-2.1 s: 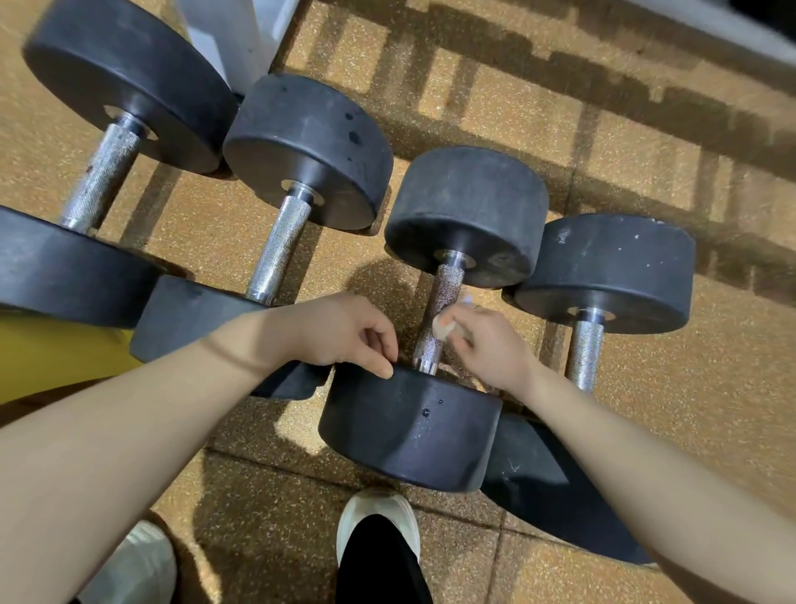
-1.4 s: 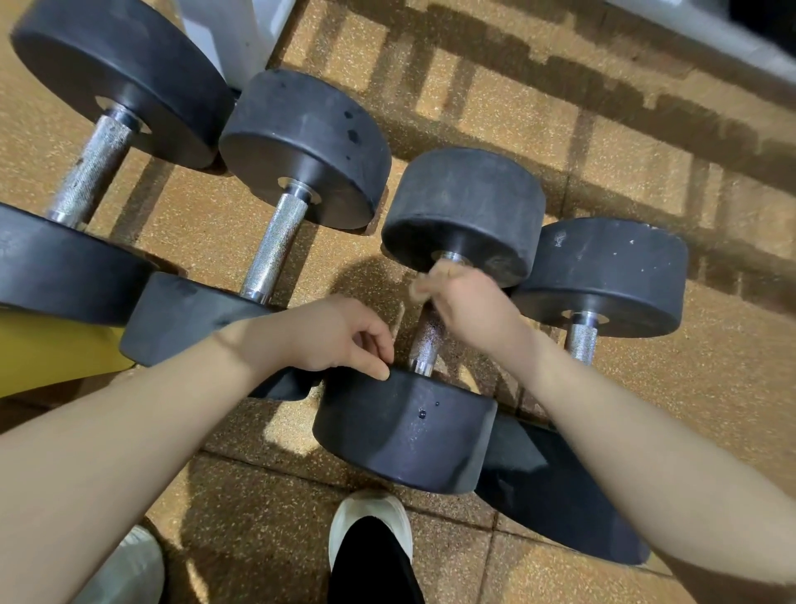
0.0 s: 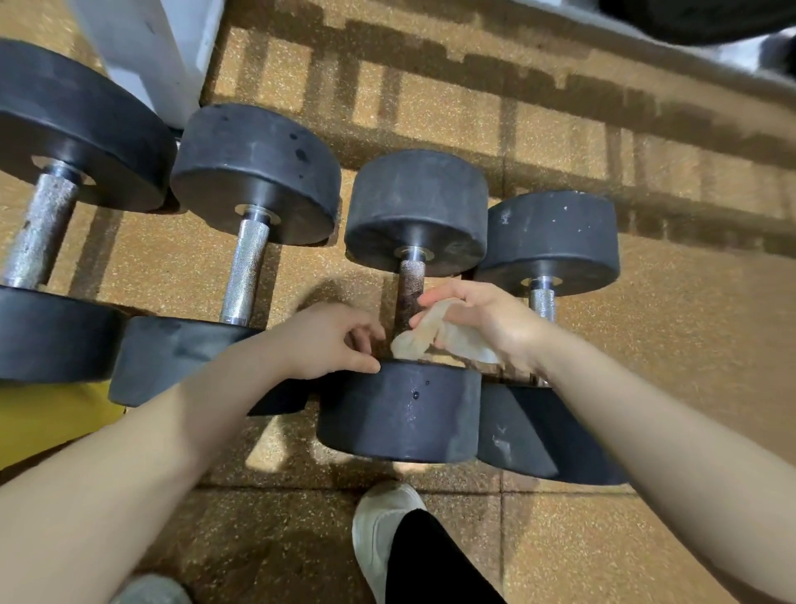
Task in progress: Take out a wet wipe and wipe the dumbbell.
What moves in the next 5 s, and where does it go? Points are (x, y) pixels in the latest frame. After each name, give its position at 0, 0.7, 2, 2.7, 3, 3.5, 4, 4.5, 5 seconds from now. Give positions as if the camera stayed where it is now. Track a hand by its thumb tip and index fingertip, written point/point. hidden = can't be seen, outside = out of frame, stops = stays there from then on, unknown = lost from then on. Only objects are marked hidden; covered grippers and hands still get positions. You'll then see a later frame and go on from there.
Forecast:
white wet wipe: (442, 334) (481, 331) (567, 303) (559, 368) (546, 308) (543, 336) (553, 353) (555, 365) hidden
left hand: (380, 367)/(387, 337) (471, 300)/(480, 286) (538, 399)/(533, 383) stops
right hand: (438, 316)/(420, 311) (490, 322)/(482, 313) (574, 298)/(561, 294) (558, 368)/(556, 371) (555, 306)/(544, 304) (554, 335)/(541, 336) (555, 350)/(552, 356) (560, 356)/(557, 369) (527, 353)/(519, 356)

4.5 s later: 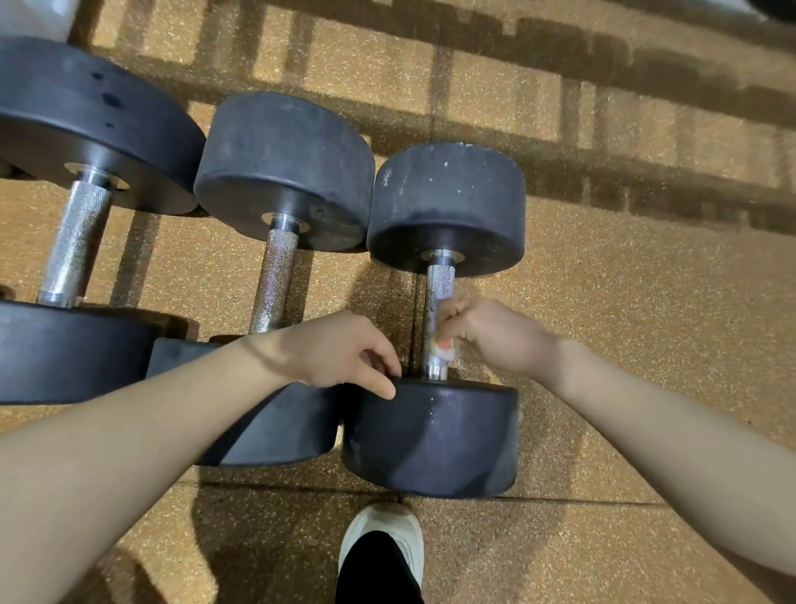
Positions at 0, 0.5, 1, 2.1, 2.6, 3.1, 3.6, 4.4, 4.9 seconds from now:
white wet wipe: (443, 349) hidden hidden (456, 347) (457, 356) (420, 322) (423, 306) (429, 337) (433, 356)
right hand: (451, 339)/(444, 354) (418, 335)/(415, 338) (412, 310)/(410, 317) (473, 350)/(453, 356) (470, 362)/(447, 369) (426, 321)/(416, 320) (424, 301)/(431, 300) (468, 305)/(448, 282) (446, 338)/(428, 336)

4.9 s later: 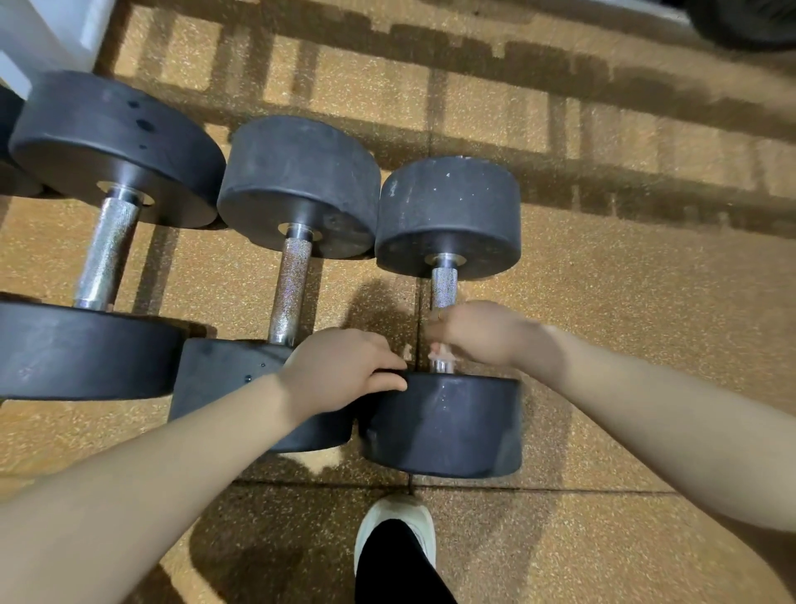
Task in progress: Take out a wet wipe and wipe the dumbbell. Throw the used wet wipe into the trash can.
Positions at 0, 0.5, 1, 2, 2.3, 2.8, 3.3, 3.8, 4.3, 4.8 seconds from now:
white wet wipe: (439, 354) (433, 358) (438, 324) hidden hidden hidden hidden hidden hidden hidden
left hand: (412, 377)/(411, 362) (376, 365)/(370, 368) (341, 361)/(363, 328) unknown
right hand: (451, 336)/(434, 335) (445, 348)/(423, 356) (448, 329)/(428, 332) unknown

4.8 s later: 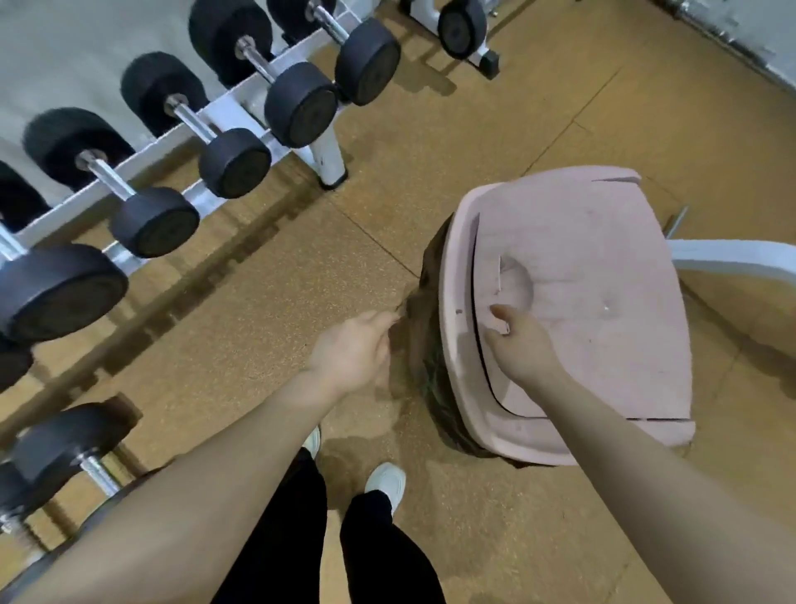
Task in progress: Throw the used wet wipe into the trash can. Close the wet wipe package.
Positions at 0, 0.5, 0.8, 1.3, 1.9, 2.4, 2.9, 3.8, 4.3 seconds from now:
pink trash can swing lid: (582, 296) (414, 388) hidden hidden hidden hidden hidden hidden hidden
left hand: (383, 333)/(401, 307) (37, 502)/(44, 454) outside outside outside outside outside outside outside
right hand: (488, 323)/(489, 304) (93, 438)/(90, 408) outside outside outside outside outside outside outside

